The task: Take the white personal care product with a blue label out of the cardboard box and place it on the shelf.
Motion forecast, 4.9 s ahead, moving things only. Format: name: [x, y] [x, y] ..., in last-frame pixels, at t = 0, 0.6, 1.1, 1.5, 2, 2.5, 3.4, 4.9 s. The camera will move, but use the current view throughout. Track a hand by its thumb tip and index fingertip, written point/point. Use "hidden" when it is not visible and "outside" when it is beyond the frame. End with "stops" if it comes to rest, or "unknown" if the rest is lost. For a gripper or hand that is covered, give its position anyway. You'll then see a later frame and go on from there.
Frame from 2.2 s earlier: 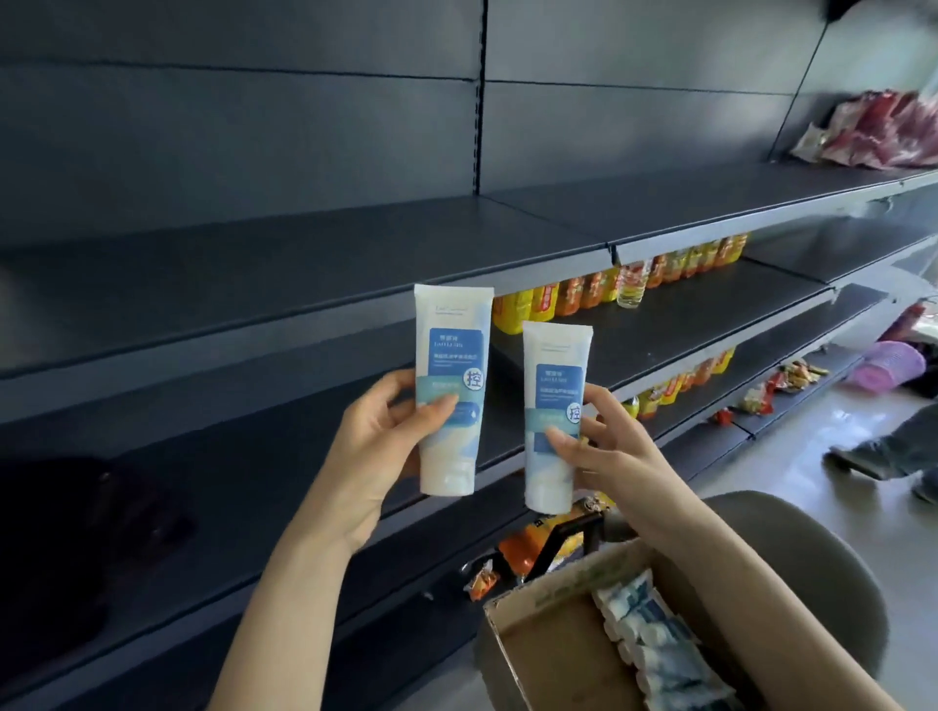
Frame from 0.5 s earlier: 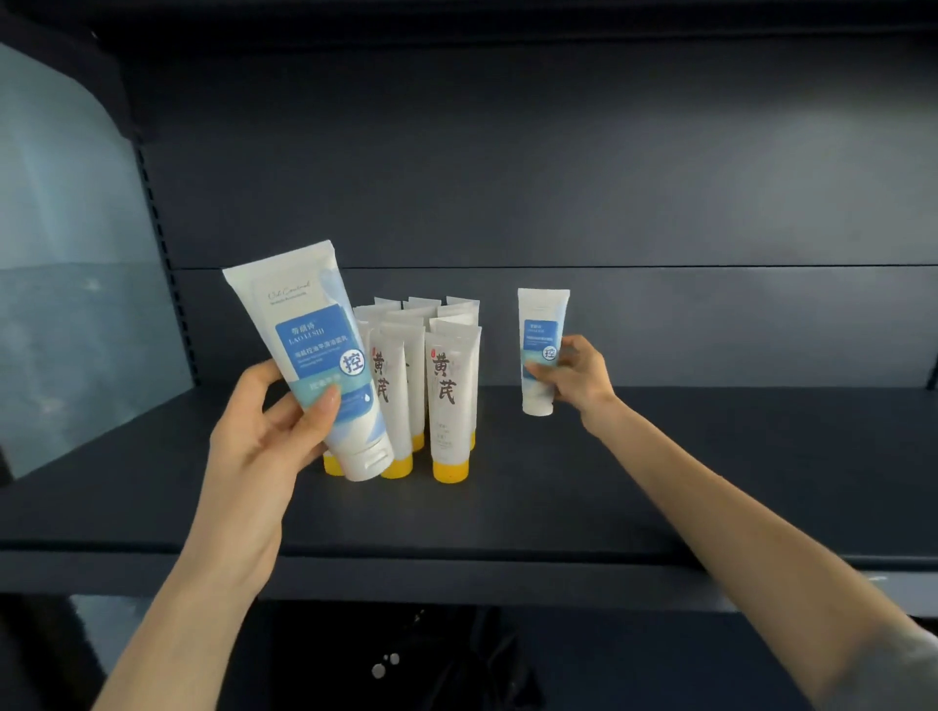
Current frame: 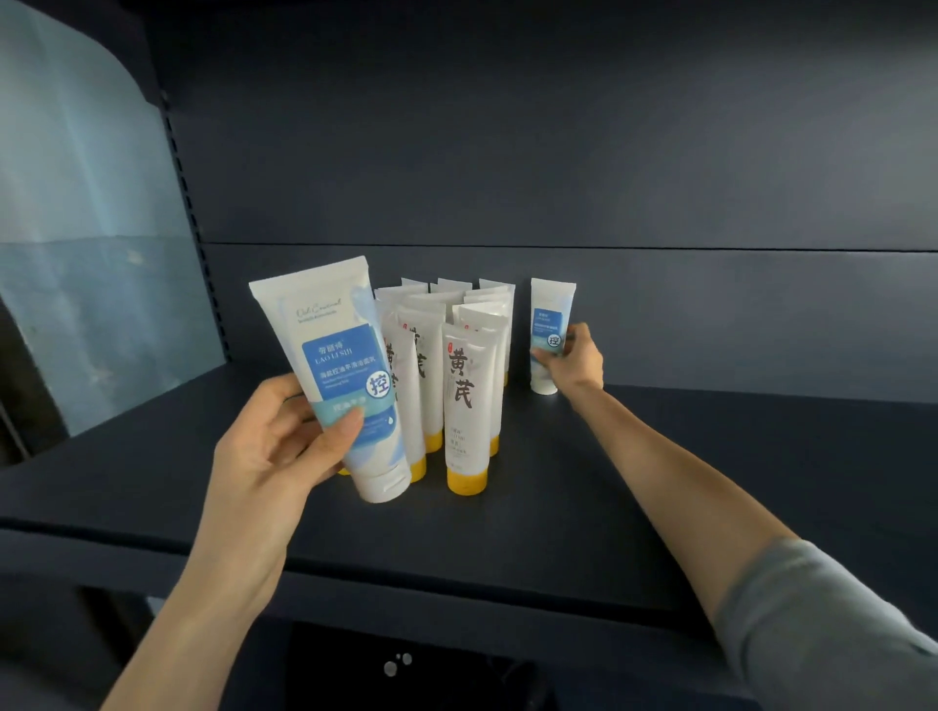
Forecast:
white tube with blue label: [346, 378] [367, 375] [550, 390] [636, 427] [636, 370] [598, 343] [588, 337] [588, 337]
left hand: [358, 424]/[350, 378] [378, 420]/[374, 372] [559, 418]/[537, 387] [635, 460]/[615, 426] [541, 485]/[541, 413] [416, 531]/[414, 425] [387, 512]/[384, 419] unknown
right hand: [534, 350]/[560, 336] [556, 332]/[585, 331] [615, 365]/[567, 368] [622, 504]/[597, 442] [616, 424]/[613, 395] [583, 373]/[603, 362] [590, 364]/[620, 356] unknown

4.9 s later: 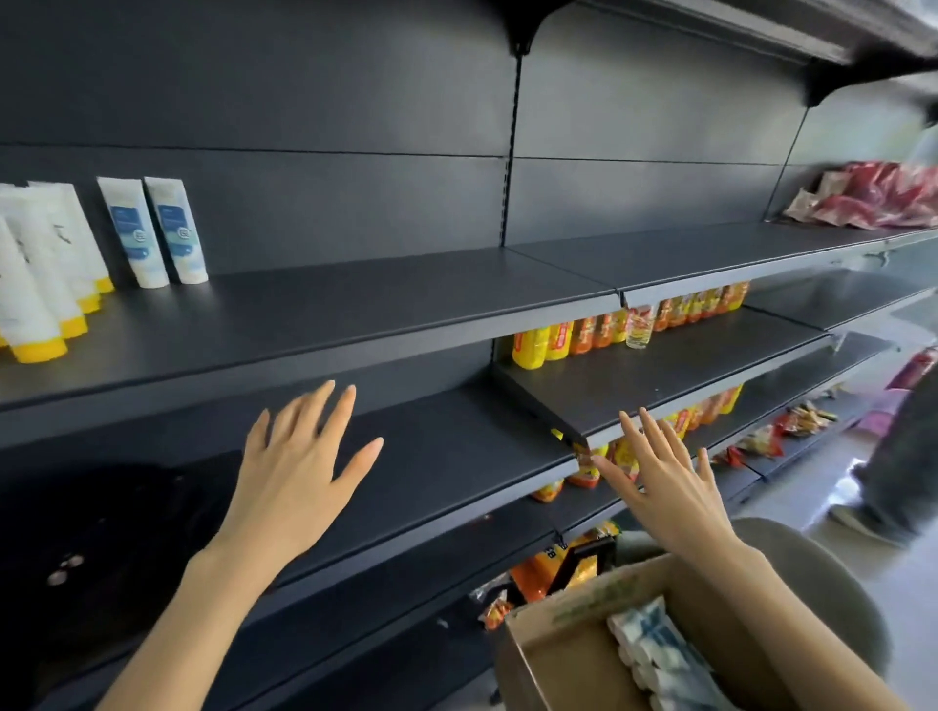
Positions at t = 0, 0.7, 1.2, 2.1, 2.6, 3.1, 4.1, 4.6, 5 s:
white tube with blue label: hidden hidden [677, 601] [684, 650] [659, 633] [641, 577] [618, 563] stops
left hand: [375, 442]/[347, 381] [551, 485]/[536, 443] [586, 535]/[583, 502] [605, 570]/[606, 541] [628, 568]/[628, 549] [643, 578]/[648, 577] [623, 568]/[620, 566] [632, 567]/[629, 567] [625, 565]/[622, 563]
right hand: [599, 460]/[623, 407] [727, 603]/[768, 586] [679, 634]/[719, 640] [669, 638]/[693, 664] [651, 627]/[654, 650] [624, 594]/[643, 586] [700, 690]/[726, 709] [681, 701]/outside [666, 682]/outside

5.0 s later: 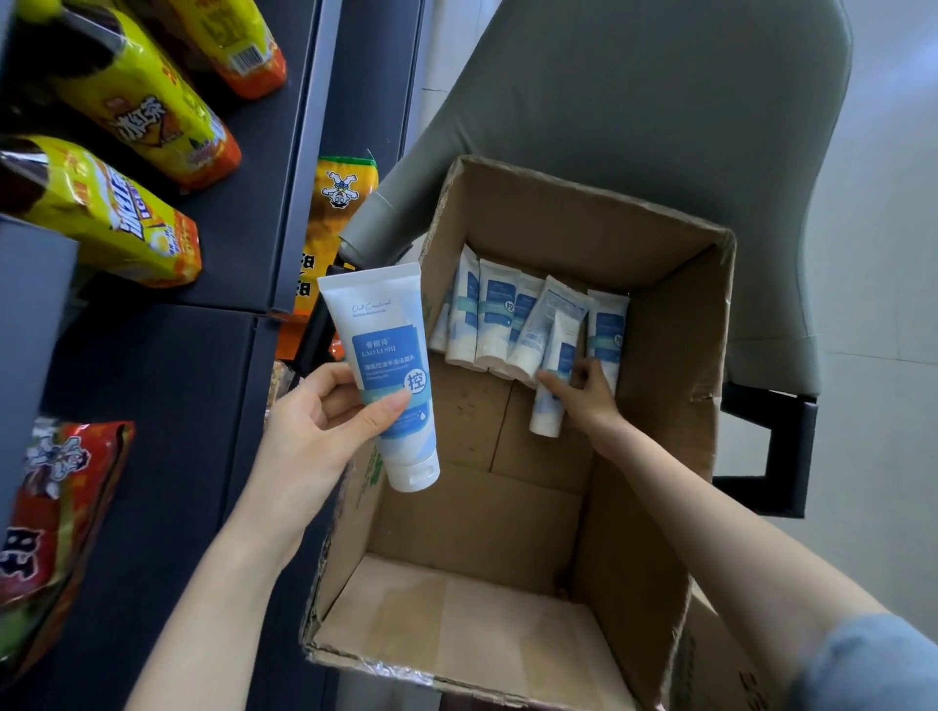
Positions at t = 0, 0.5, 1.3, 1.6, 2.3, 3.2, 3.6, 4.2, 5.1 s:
white tube with blue label: [390, 375] [228, 468] hidden hidden hidden hidden hidden hidden hidden
white tube with blue label: [555, 374] [511, 401] hidden hidden hidden hidden hidden hidden hidden
left hand: [401, 400]/[391, 368] [221, 539]/[220, 473] unknown
right hand: [539, 372]/[569, 358] [502, 402]/[494, 394] unknown

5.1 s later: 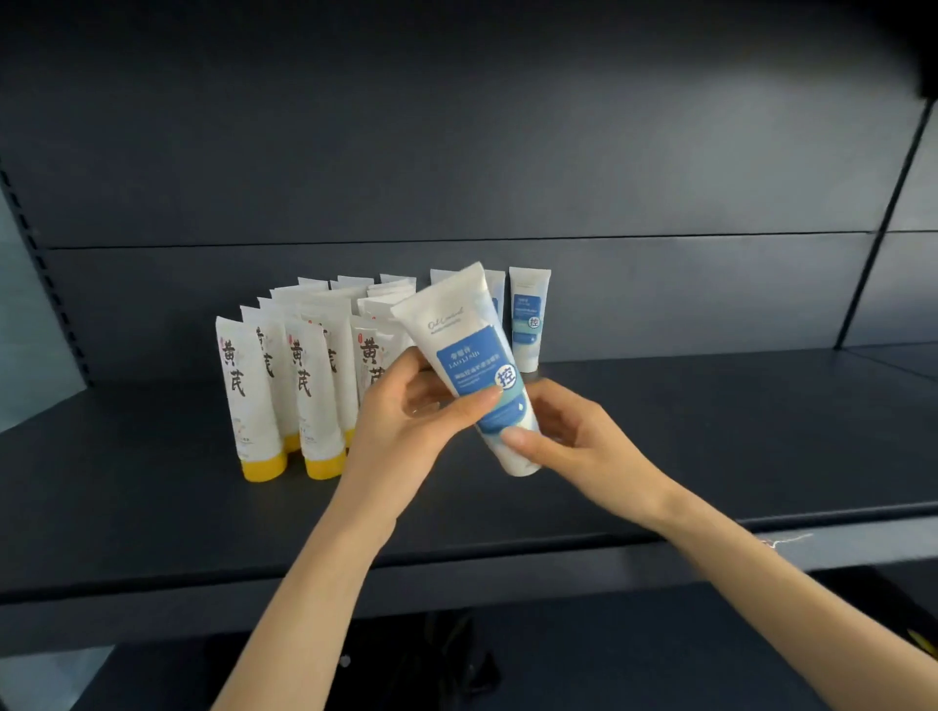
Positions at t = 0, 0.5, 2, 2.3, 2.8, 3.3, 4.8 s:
white tube with blue label: [473, 369] [454, 385] [446, 330] [446, 330] [446, 330] [446, 330] hidden
left hand: [498, 399]/[479, 358] [433, 417]/[409, 351] [300, 556]/[290, 465] [297, 617]/[295, 503] outside/[392, 573] outside outside
right hand: [502, 423]/[491, 410] [443, 442]/[439, 396] [460, 345]/[480, 329] [501, 431]/[524, 382] [674, 697]/[689, 559] outside outside

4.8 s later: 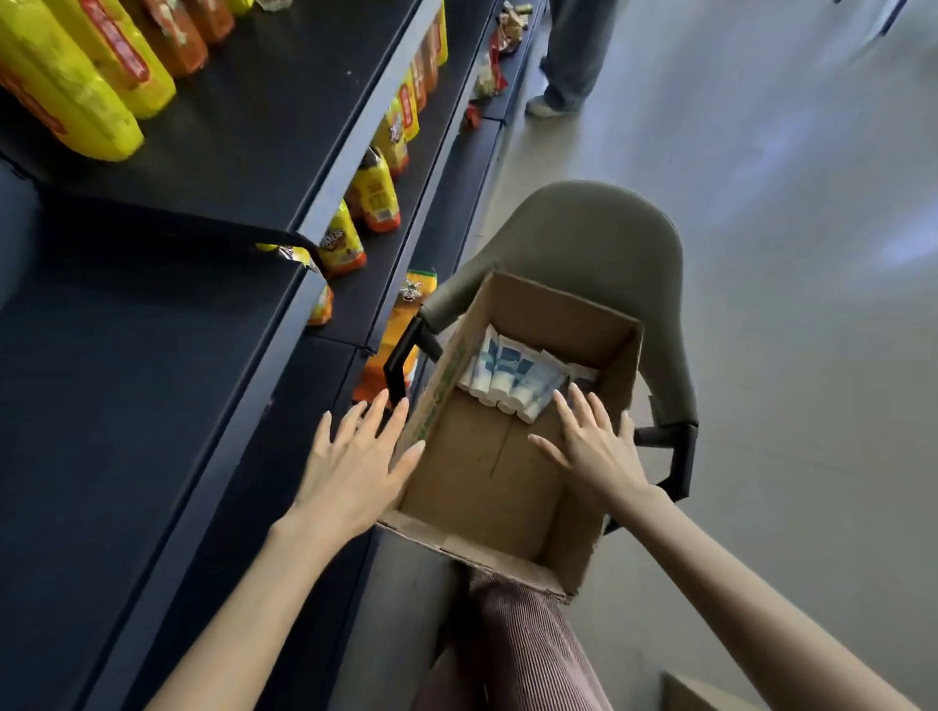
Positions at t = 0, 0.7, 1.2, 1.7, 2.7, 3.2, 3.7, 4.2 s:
white tube with blue label: [538, 386] [538, 374] [525, 370] [492, 377] [462, 356] [446, 367] [427, 372] [378, 428]
white tube with blue label: [506, 371] [506, 371] [506, 371] [506, 371] [506, 371] [505, 361] [506, 365] [492, 396]
left hand: [417, 437]/[402, 386] [486, 385]/[474, 358] [468, 383]/[468, 361] [493, 371]/[496, 356] [472, 356]/[468, 348] [457, 368]/[453, 360] [438, 371]/[434, 362] [392, 430]/[387, 414]
right hand: [531, 432]/[557, 384] [513, 382]/[544, 381] [517, 382]/[526, 385] [511, 410]/[481, 406] [538, 402]/[543, 403] [496, 370]/[515, 366] [494, 376]/[504, 376] [483, 427]/[490, 400]

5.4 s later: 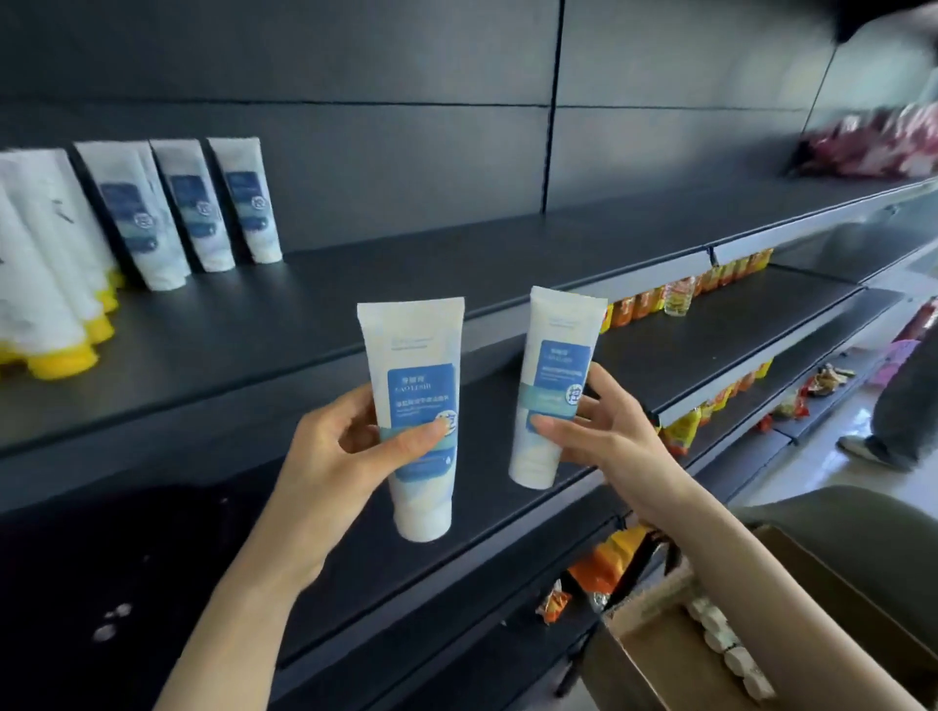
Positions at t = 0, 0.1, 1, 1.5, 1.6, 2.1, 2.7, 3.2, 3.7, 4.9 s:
white tube with blue label: [418, 418] [355, 394] outside outside outside outside outside [129, 178] [147, 146] [252, 209]
white tube with blue label: [554, 387] [523, 356] [224, 168] [209, 214] [205, 214] [196, 212] [176, 195] stops
left hand: [444, 432]/[442, 395] [392, 409]/[383, 367] outside outside outside outside outside [156, 184]/[107, 136] [34, 227]/[14, 170] outside
right hand: [538, 423]/[539, 368] [508, 396]/[513, 337] [203, 204]/[220, 174] [201, 239]/[218, 222] [196, 239]/[217, 221] [186, 242]/[216, 223] [116, 131]/[127, 114] [133, 250]/[136, 210] [129, 203]/[137, 163] [244, 238]/[273, 226]

